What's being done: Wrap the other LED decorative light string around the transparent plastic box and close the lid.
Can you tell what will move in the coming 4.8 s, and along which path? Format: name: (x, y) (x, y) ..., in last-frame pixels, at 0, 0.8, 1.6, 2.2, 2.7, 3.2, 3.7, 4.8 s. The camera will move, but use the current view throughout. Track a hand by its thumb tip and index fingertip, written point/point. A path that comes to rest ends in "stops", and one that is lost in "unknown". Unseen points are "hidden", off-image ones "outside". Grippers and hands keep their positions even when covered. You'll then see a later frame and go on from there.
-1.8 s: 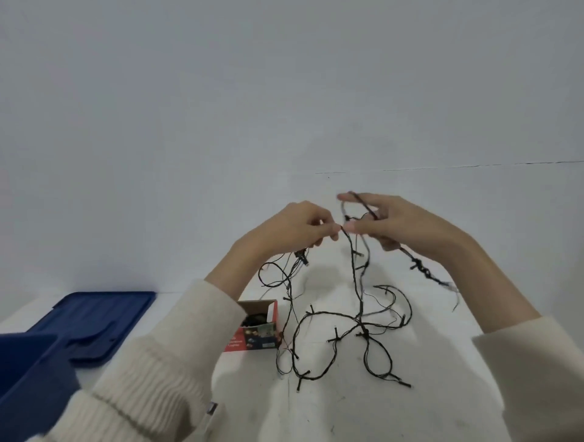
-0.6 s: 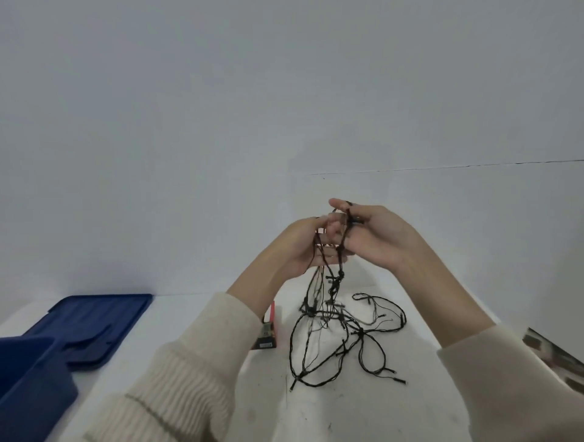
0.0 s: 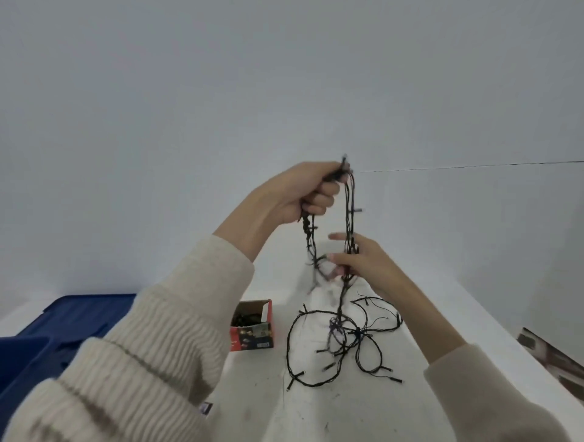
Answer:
black LED light string: (342, 283) (350, 177) (324, 179) (326, 188) (269, 153) (261, 154) (270, 184) (281, 228)
left hand: (341, 165)/(343, 176) (251, 191)/(250, 203) (303, 74)/(300, 99) (363, 120)/(362, 124) (277, 160)/(265, 169) (246, 116)/(240, 130) (277, 77)/(274, 92) (228, 201)/(226, 202)
right hand: (326, 257)/(327, 237) (368, 59)/(366, 76) (334, 19)/(349, 32) outside (434, 89)/(420, 82) (393, 214)/(393, 229) (307, 250)/(314, 226) (287, 197)/(281, 195)

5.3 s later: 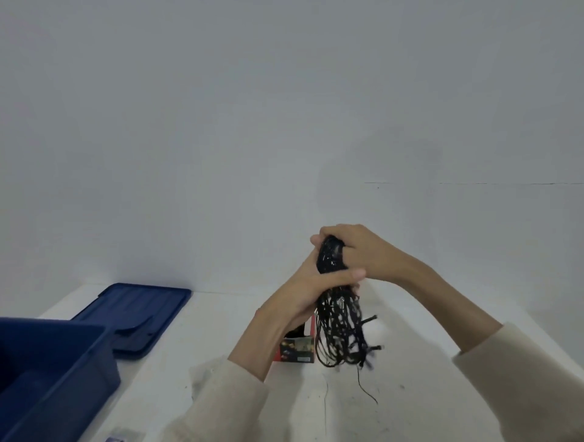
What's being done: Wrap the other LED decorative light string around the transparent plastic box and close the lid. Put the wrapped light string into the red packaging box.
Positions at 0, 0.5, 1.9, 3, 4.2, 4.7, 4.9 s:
black LED light string: (340, 305) (303, 293) (300, 322) (346, 387) (358, 384) (346, 385) (346, 385)
red packaging box: (297, 344) (297, 344) (286, 334) (333, 385) (350, 396) (345, 392) (346, 391)
left hand: (369, 275)/(359, 251) (316, 294)/(316, 298) (304, 321)/(296, 322) (345, 376)/(349, 384) (348, 388)/(335, 411) (311, 332)/(312, 330) (318, 320)/(314, 311)
right hand: (336, 249)/(332, 256) (330, 277)/(325, 288) (313, 308)/(303, 295) (358, 390)/(345, 398) (380, 367)/(359, 363) (378, 343)/(380, 334) (373, 342)/(374, 323)

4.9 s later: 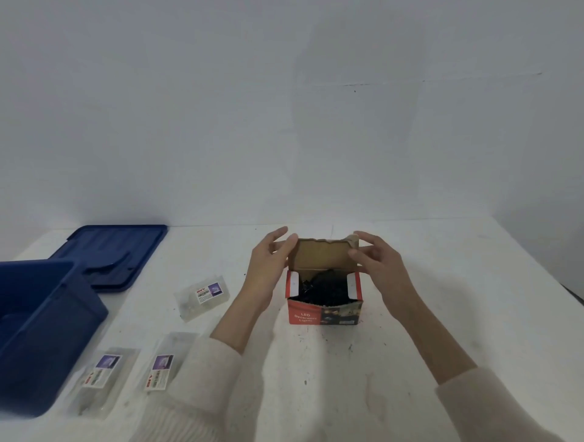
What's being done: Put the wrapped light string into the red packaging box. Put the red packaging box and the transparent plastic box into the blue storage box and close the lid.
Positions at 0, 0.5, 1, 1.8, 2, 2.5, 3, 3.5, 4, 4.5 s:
red packaging box: (324, 293) (323, 296) (306, 276) (216, 246) (216, 246) (216, 246) (216, 246) (244, 212) (381, 271) (396, 267)
blue storage box: (46, 334) (46, 334) (46, 334) (46, 334) (45, 332) (292, 246) (372, 278) (355, 279) (349, 279) (346, 277)
left hand: (294, 235)/(291, 227) (299, 290)/(306, 278) (286, 277)/(289, 259) outside outside (165, 203)/(171, 195) (272, 228)/(271, 213) (253, 212)/(227, 190) (407, 251)/(374, 244) (391, 259)/(387, 256)
right hand: (349, 250)/(350, 233) (345, 294)/(339, 285) (322, 291)/(321, 275) outside/(73, 256) (38, 310)/(73, 252) (317, 215)/(325, 172) (416, 243)/(412, 215) stops

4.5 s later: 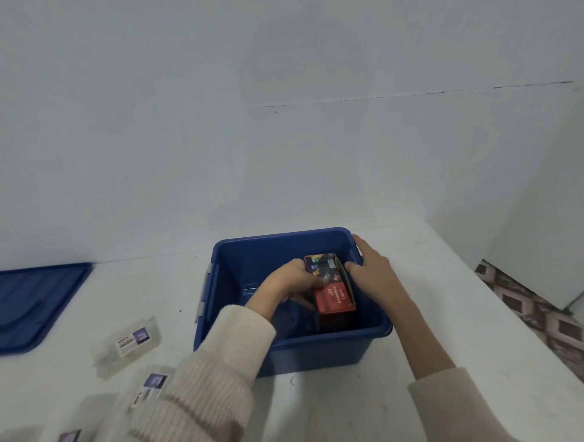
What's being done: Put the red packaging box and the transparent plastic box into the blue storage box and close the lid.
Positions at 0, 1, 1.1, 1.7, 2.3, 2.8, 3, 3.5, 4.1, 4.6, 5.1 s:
red packaging box: (330, 290) (307, 288) stops
blue storage box: (290, 301) (306, 297) stops
transparent plastic box with label: (127, 346) (131, 342) (127, 341) (258, 262) (267, 292) stops
transparent plastic box with label: (146, 392) (135, 421) (140, 414) (278, 217) (278, 263) (295, 306) (292, 304) (288, 298) stops
transparent plastic box with label: (73, 430) (73, 430) (73, 430) (73, 430) (73, 430) (73, 430) (73, 430) (73, 430) (73, 430) (102, 304) (298, 223)
transparent plastic box with label: outside outside outside outside outside outside outside outside (38, 407) (76, 359) (267, 302)
left hand: (327, 281)/(323, 278) (129, 362)/(123, 325) (124, 360)/(118, 327) (254, 277)/(252, 247) (260, 281)/(263, 272) (252, 283)/(260, 276) (255, 283)/(262, 275) (238, 271)/(248, 267) (40, 420)/(13, 387) (87, 376)/(66, 321) (267, 318)/(278, 280)
right hand: (349, 260)/(345, 230) (162, 403)/(111, 385) (160, 405)/(130, 384) (273, 230)/(271, 199) (264, 268)/(269, 233) (270, 294)/(293, 274) (281, 303)/(287, 272) (252, 273)/(256, 269) outside (89, 333)/(79, 272) (283, 220)/(301, 187)

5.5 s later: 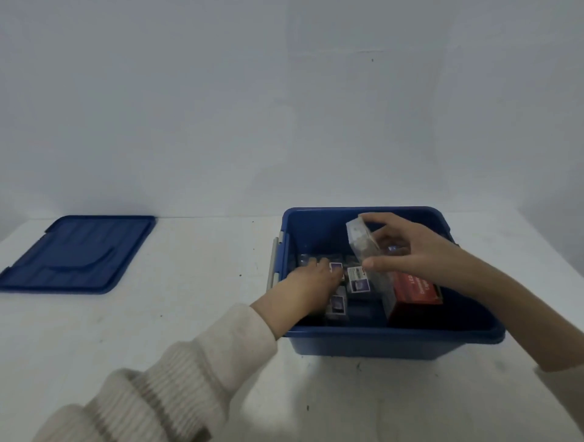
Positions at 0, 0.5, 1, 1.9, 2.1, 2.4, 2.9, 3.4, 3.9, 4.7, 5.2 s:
blue storage box: (379, 283) (379, 283) (379, 283) (379, 283) (379, 283) (366, 281) (285, 293) (229, 330) stops
blue storage box lid: (78, 252) (78, 252) (78, 252) (78, 252) (78, 252) (78, 252) (78, 252) (78, 252) (86, 268) (204, 128) (292, 273)
transparent plastic box with label: (367, 248) (366, 301) (363, 298) (363, 305) (366, 311) (366, 311) (366, 311) (366, 311) (366, 311) (366, 311) hidden
transparent plastic box with label: (333, 305) (332, 304) (331, 303) (332, 301) (329, 303) (257, 310) (257, 310) (257, 310) (257, 310) (257, 310) hidden
left hand: (323, 293)/(339, 265) (323, 286)/(333, 267) (322, 286)/(335, 265) (322, 287)/(329, 268) (341, 292)/(337, 268) (290, 249)/(291, 202) (225, 251)/(222, 205) (139, 271)/(128, 249) (129, 275)/(132, 273) (36, 104)/(36, 69) (199, 262)/(208, 256)
right hand: (358, 263)/(350, 217) (372, 323)/(339, 289) (362, 321)/(331, 283) (364, 308)/(353, 291) (357, 287)/(353, 268) (390, 254)/(397, 216) (316, 255)/(328, 226) (182, 268)/(208, 237) (184, 267)/(207, 237) (293, 145)/(315, 133) (384, 268)/(368, 263)

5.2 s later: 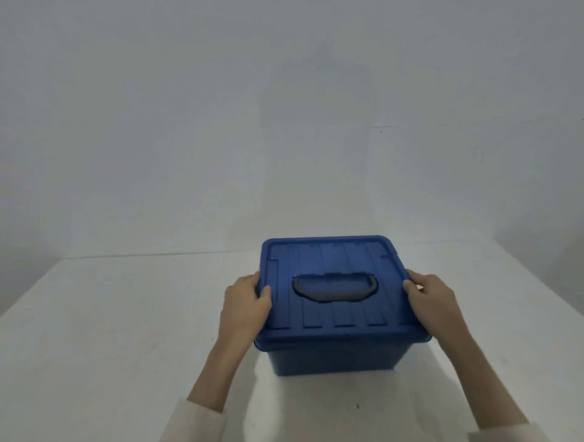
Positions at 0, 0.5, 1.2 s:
left hand: (264, 283)/(266, 279) (269, 295)/(272, 298) (267, 293)/(275, 270)
right hand: (410, 280)/(395, 279) (400, 287)/(392, 286) (401, 286)/(396, 281)

